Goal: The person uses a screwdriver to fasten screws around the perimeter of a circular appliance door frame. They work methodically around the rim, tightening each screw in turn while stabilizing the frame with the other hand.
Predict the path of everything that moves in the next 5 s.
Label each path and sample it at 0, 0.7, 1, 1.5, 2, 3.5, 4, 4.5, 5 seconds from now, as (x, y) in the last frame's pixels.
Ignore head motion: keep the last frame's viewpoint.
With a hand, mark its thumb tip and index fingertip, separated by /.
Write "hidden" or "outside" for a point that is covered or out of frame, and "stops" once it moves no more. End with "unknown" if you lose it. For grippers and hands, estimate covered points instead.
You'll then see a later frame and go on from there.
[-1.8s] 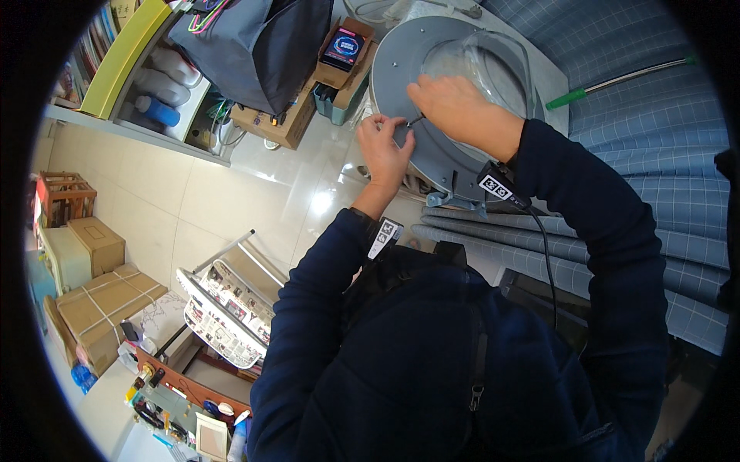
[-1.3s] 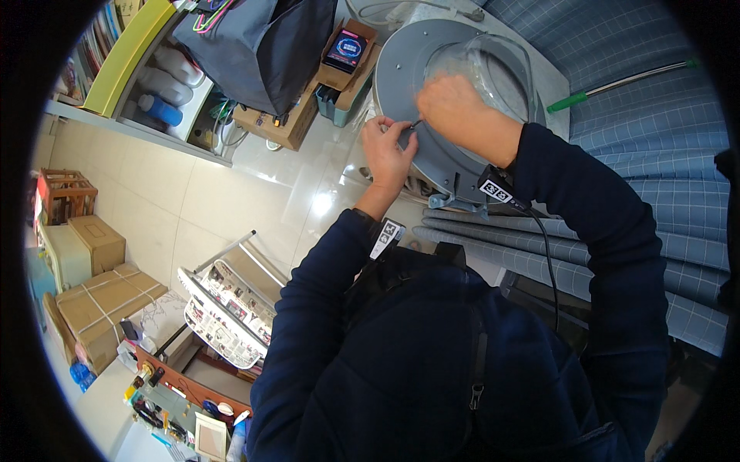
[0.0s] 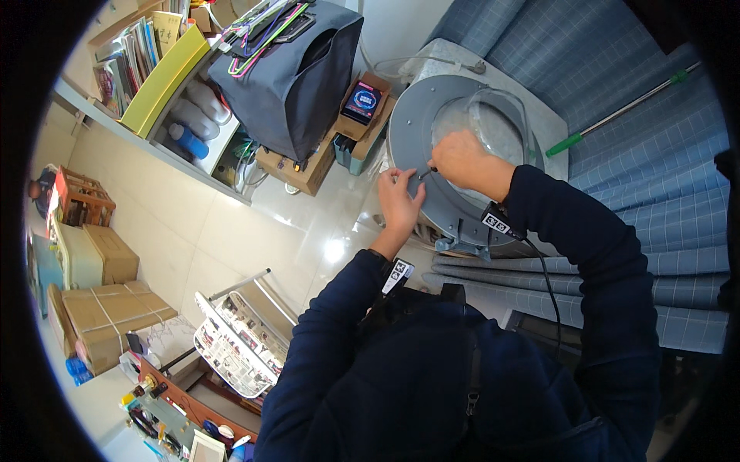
left hand: (420, 185)/(413, 171) (414, 186)/(412, 191) (413, 186)/(413, 192) (412, 188)/(409, 193) (402, 184)/(396, 192) (414, 174)/(406, 200) stops
right hand: (445, 167)/(443, 162) (434, 161)/(431, 158) (445, 179)/(438, 167) (425, 166)/(427, 159) (434, 170)/(429, 163) (437, 186)/(442, 179) (431, 184)/(434, 178) (434, 183)/(439, 177) (439, 179)/(448, 178)

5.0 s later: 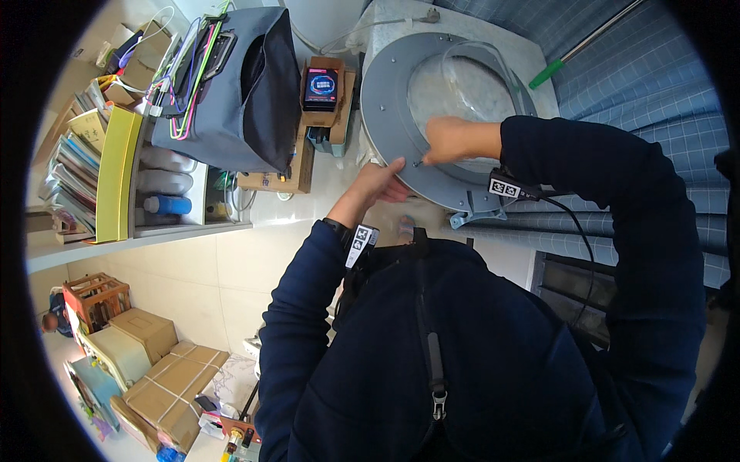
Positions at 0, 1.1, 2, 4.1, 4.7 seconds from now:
black-handled screwdriver: (424, 161) (416, 168) (408, 86) (391, 102) (385, 94)
left hand: (403, 158)/(403, 183) (403, 158)/(403, 185) (382, 117)/(373, 116) stops
right hand: (433, 158)/(441, 153) (435, 168)/(435, 165) (419, 88)/(411, 81) (403, 100)/(404, 100) (393, 87)/(389, 83)

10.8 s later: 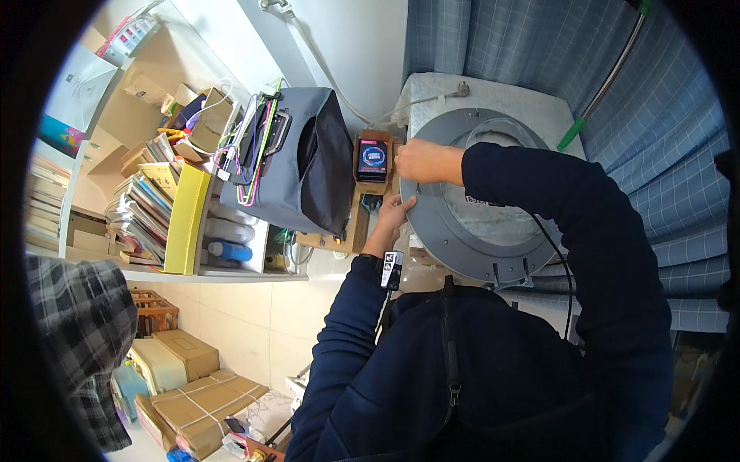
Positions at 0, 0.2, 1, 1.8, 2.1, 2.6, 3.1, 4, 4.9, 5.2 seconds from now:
black-handled screwdriver: (417, 182) (420, 189) (419, 188) (419, 187) (422, 183) (418, 185) (419, 187) hidden (443, 135) (442, 139)
left hand: (414, 197)/(410, 195) (414, 198)/(410, 198) (414, 196)/(412, 198) (414, 196)/(409, 197) (415, 196)/(410, 197) (414, 197)/(408, 196) (414, 196)/(408, 197) (413, 199)/(407, 202) (431, 154)/(418, 151) (436, 157)/(420, 153)
right hand: (418, 172)/(414, 170) (425, 180)/(422, 178) (428, 181)/(421, 173) (422, 178)/(417, 174) (429, 178)/(429, 174) (421, 175)/(420, 171) (424, 179)/(421, 176) (436, 162)/(438, 158) (455, 137)/(452, 136) (454, 141)/(452, 141)

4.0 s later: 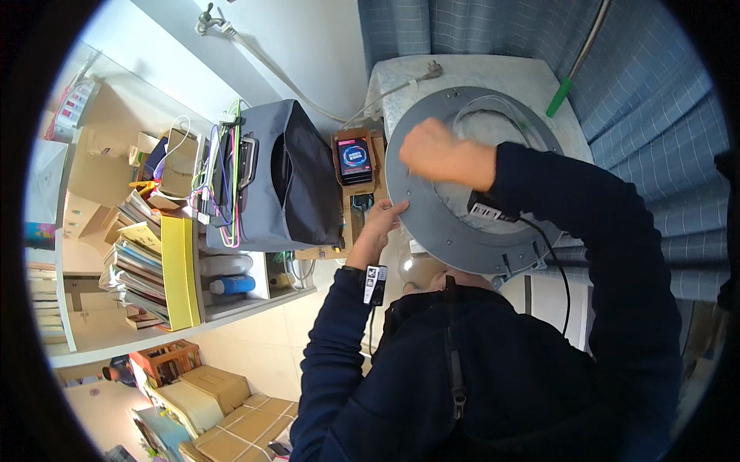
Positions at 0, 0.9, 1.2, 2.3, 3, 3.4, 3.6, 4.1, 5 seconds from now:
left hand: (405, 199)/(399, 202) (414, 146)/(400, 145) (420, 148)/(401, 147) stops
right hand: (422, 159)/(423, 155) (436, 127)/(434, 126) (436, 132)/(434, 132) (431, 134)/(433, 134) (424, 124)/(425, 118) (424, 124)/(423, 115) (424, 126)/(427, 122) stops

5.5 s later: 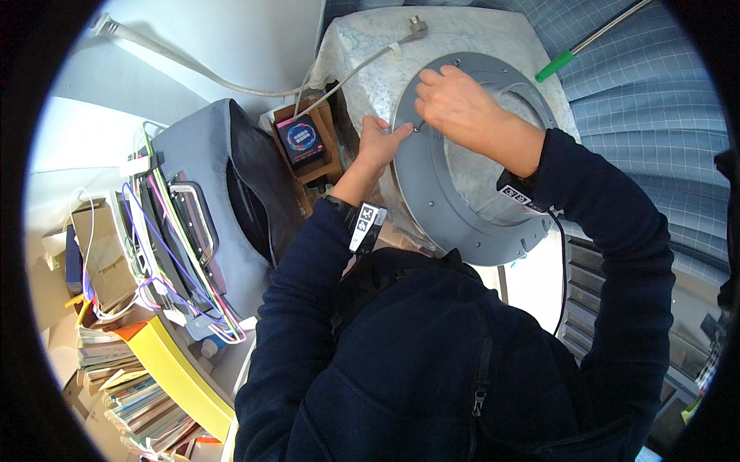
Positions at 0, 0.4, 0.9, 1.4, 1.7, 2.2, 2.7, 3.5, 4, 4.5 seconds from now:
right hand: (431, 116)/(437, 110) (429, 120)/(436, 113) (429, 118)/(432, 111) (432, 119)/(434, 110) (447, 125)/(458, 115) (444, 127)/(447, 123) (436, 128)/(437, 116) (440, 124)/(440, 120) (433, 123)/(437, 118) (437, 125)/(453, 116)

